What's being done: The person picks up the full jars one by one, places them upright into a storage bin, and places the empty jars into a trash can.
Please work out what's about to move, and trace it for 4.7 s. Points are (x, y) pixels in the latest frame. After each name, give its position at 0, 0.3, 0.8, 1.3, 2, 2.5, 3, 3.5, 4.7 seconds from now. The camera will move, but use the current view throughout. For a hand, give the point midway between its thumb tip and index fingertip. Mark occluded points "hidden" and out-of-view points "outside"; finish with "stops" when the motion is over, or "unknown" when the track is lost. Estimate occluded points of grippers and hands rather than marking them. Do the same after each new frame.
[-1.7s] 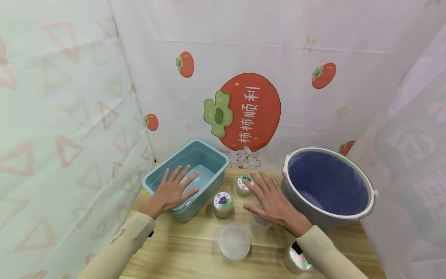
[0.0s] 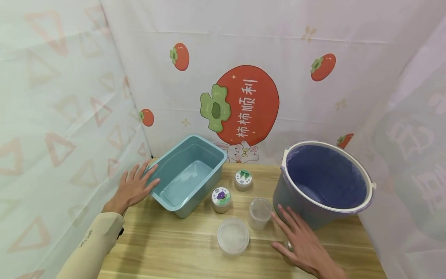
jar with orange fruit label: (291, 247) (291, 247) (291, 247) (291, 247) (295, 248) (293, 247) (277, 241) (251, 216) (211, 174)
right hand: (272, 231) (279, 236) (288, 243) (292, 249) (291, 251) (291, 251) (273, 246) (248, 220) (208, 178)

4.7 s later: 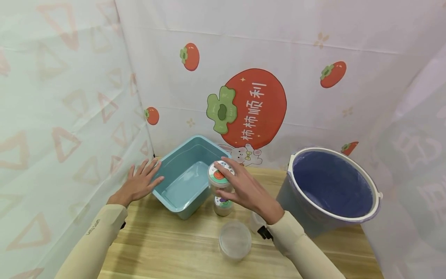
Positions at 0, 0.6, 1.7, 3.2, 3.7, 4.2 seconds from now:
jar with orange fruit label: (220, 176) (206, 167) (186, 173) (187, 195) stops
right hand: (215, 180) (200, 169) (181, 175) (190, 171) (210, 173) (220, 185)

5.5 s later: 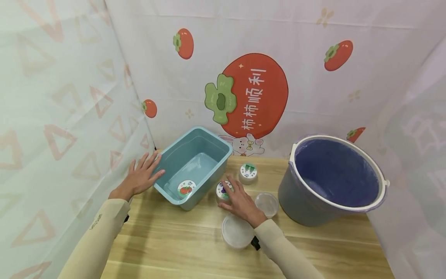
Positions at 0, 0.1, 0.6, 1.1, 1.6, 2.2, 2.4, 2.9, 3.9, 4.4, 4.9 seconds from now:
jar with purple grape label: (225, 193) (225, 193) (225, 193) (225, 193) (226, 190) (229, 184) (229, 180) (226, 169) (208, 150) (203, 149) (198, 150)
right hand: (220, 193) (219, 194) (219, 194) (219, 193) (220, 190) (224, 185) (224, 180) (221, 169) (202, 149) (198, 148) (194, 150)

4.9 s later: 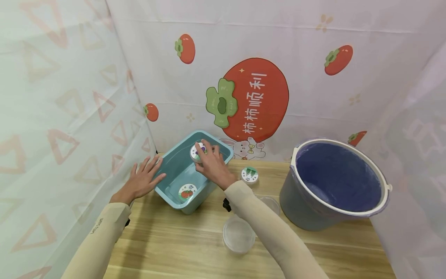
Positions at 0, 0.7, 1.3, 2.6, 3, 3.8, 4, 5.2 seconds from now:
jar with purple grape label: (199, 153) (197, 155) (207, 174) stops
right hand: (195, 153) (194, 155) (197, 156) (201, 161) (209, 162) (227, 168) (231, 169) (273, 169)

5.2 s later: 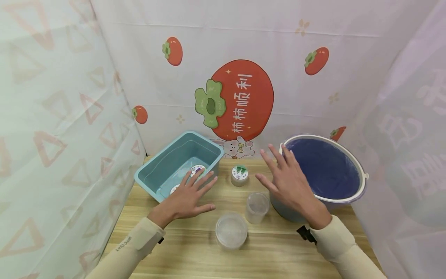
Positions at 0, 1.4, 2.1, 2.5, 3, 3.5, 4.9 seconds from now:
wide clear empty jar: (231, 231) (231, 231) (231, 231) (231, 231) (231, 231) (233, 230) (228, 209)
left hand: (216, 194) (234, 212) (240, 220) (242, 225) (240, 231) (239, 234) (233, 210)
right hand: (260, 164) (340, 160) (353, 162) (350, 163) unknown

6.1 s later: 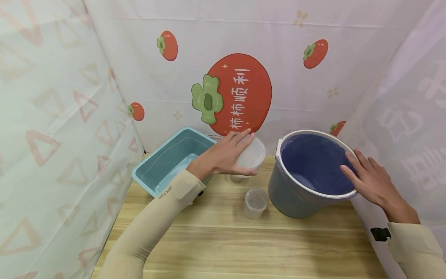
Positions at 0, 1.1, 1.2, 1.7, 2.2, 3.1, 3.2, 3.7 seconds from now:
wide clear empty jar: (248, 155) (303, 148) (307, 149) (314, 153) (309, 164) (299, 181) stops
left hand: (256, 153) (311, 145) (315, 145) (325, 151) (323, 160) (280, 151) (274, 151) (256, 158)

